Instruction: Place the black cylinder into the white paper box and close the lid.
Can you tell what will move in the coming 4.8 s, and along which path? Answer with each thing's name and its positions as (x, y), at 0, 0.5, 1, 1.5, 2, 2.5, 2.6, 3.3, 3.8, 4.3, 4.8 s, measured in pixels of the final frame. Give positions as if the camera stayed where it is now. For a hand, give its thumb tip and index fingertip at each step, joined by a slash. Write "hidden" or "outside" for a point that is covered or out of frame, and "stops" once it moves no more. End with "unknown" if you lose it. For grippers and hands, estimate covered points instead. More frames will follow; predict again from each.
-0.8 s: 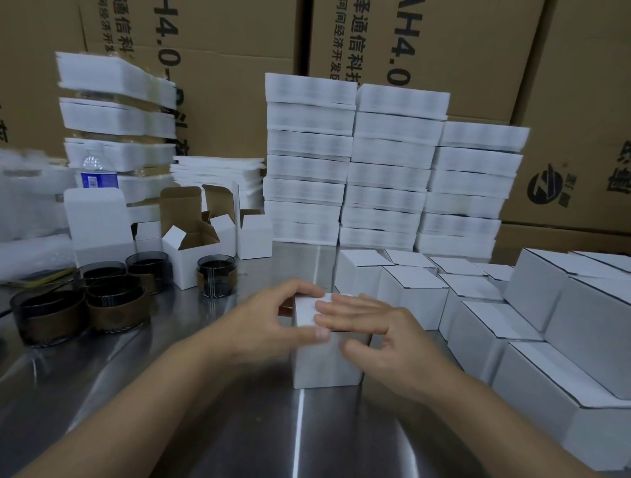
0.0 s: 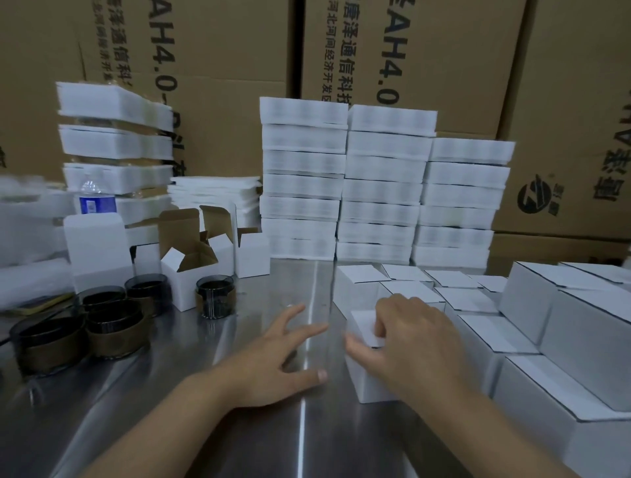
closed white paper box: (380, 357) (414, 345) (430, 342) stops
white paper box with brown interior: (195, 273) (195, 273) (195, 273) (200, 250) (326, 291) (340, 331) (342, 339) (328, 350) (326, 349) stops
black cylinder with brown band: (215, 297) (215, 297) (215, 297) (215, 297) (215, 297) (215, 297) (215, 297) (217, 297) (218, 299) (316, 238) (332, 288)
left hand: (329, 378)/(336, 324) (309, 357)/(316, 324) (216, 250)/(197, 255) (209, 227)/(151, 216) (307, 302)/(269, 233) (312, 314)/(300, 268) (296, 303)/(303, 296) (245, 321)/(218, 275) (234, 317)/(213, 302) (337, 258)/(316, 255) (349, 312)/(334, 296)
right hand: (346, 341)/(385, 340) (414, 358)/(386, 333) (338, 375)/(316, 380) (335, 381)/(309, 363) (335, 336)/(344, 274) (334, 337)/(349, 283) (335, 333)/(361, 279) (325, 347)/(332, 295) (322, 350)/(332, 294) (322, 347)/(337, 285) (327, 348)/(334, 293)

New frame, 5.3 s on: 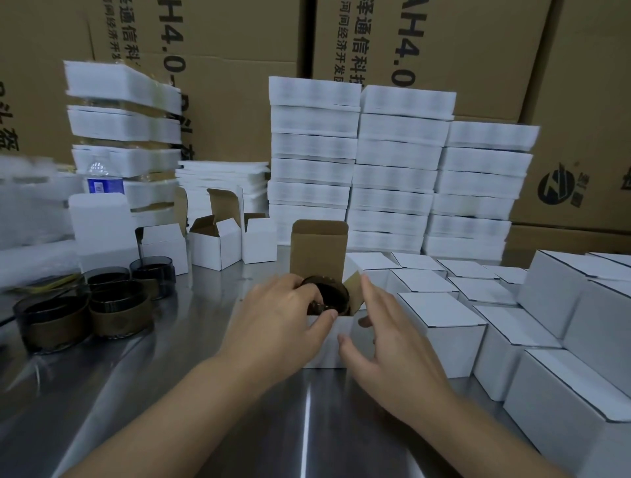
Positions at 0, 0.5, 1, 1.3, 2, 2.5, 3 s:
white paper box with brown interior: (323, 330) (319, 328) (330, 342) (332, 347) stops
black cylinder with brown band: (323, 300) (318, 308) (335, 318) (334, 324) hidden hidden hidden
left hand: (338, 300)/(325, 293) (266, 251)/(272, 242) (308, 308)/(322, 288) (311, 307)/(323, 290) (323, 356)/(329, 312) (326, 317)/(331, 304) (318, 322)/(327, 309)
right hand: (337, 331)/(360, 263) (366, 305)/(362, 279) (354, 303)/(345, 299) (353, 308)/(346, 288) (331, 354)/(341, 316) (331, 327)/(317, 306) (328, 333)/(314, 318)

